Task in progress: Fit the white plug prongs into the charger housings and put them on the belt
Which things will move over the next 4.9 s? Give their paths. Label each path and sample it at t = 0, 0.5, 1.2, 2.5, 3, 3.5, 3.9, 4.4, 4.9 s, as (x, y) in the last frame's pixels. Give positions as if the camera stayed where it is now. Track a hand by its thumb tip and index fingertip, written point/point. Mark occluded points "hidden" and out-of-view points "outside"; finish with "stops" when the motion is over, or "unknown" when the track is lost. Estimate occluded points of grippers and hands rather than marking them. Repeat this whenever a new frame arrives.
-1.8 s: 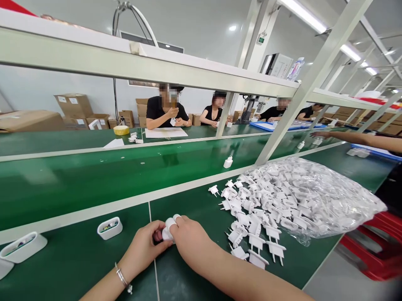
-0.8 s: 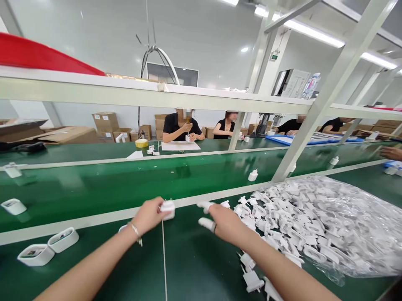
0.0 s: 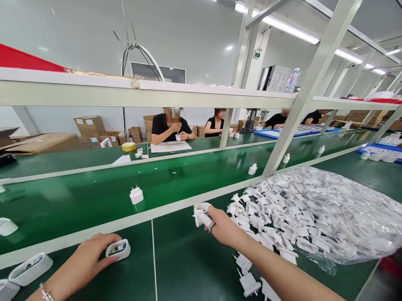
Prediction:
white charger housing: (118, 250) (167, 262) (161, 265) (172, 261) (134, 198) (149, 195) stops
white charger housing: (7, 227) (7, 227) (7, 227) (7, 227) (7, 227) (115, 200) (164, 278) (160, 271) (158, 268)
white plug prong cap: (199, 217) (178, 242) (168, 254) (175, 253) (136, 193) (200, 179) stops
white plug prong cap: hidden hidden hidden hidden (230, 223) (204, 219) (182, 247) (172, 249) (166, 259)
left hand: (119, 258)/(123, 247) (170, 267)/(173, 255) (165, 261)/(166, 249) (173, 263)/(172, 256) (139, 193)/(137, 192) (118, 206)/(117, 202) (167, 280)/(170, 261) (168, 268)/(168, 259) (169, 269)/(167, 259)
right hand: (205, 222)/(198, 219) (176, 239)/(181, 234) (173, 252)/(174, 241) (184, 259)/(182, 257) (235, 225)/(225, 217) (199, 227)/(199, 214) (178, 237)/(184, 234) (173, 249)/(173, 240) (177, 261)/(173, 258)

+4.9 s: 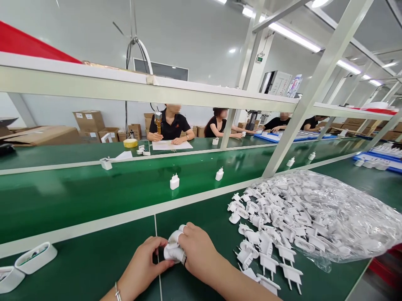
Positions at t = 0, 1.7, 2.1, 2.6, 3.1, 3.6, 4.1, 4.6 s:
white charger housing: (171, 254) (139, 198) stops
white charger housing: (36, 258) (93, 242) (163, 256) (173, 257) (171, 260) (170, 256) (110, 203) (123, 201)
white charger housing: (9, 278) (9, 278) (9, 278) (9, 278) (9, 278) (9, 278) (9, 278) (78, 270)
white plug prong cap: (173, 249) (139, 192) stops
white plug prong cap: hidden (218, 229) (190, 241) (182, 235) (172, 253) (171, 251) (108, 197) (123, 195)
white plug prong cap: hidden (201, 254) (201, 254) (201, 254) (197, 251) (194, 250) (192, 248) (188, 243)
left hand: (173, 262)/(170, 252) (94, 240)/(101, 232) (160, 270)/(167, 245) (171, 267)/(171, 255) (172, 266)/(171, 256) (173, 261)/(170, 261) (116, 203)/(111, 200) unknown
right hand: (180, 255)/(176, 251) (206, 231)/(216, 231) (180, 247)/(186, 225) (181, 242)/(183, 229) (181, 257)/(176, 253) (180, 264)/(176, 256) (195, 250)/(197, 250) (186, 240)/(186, 238)

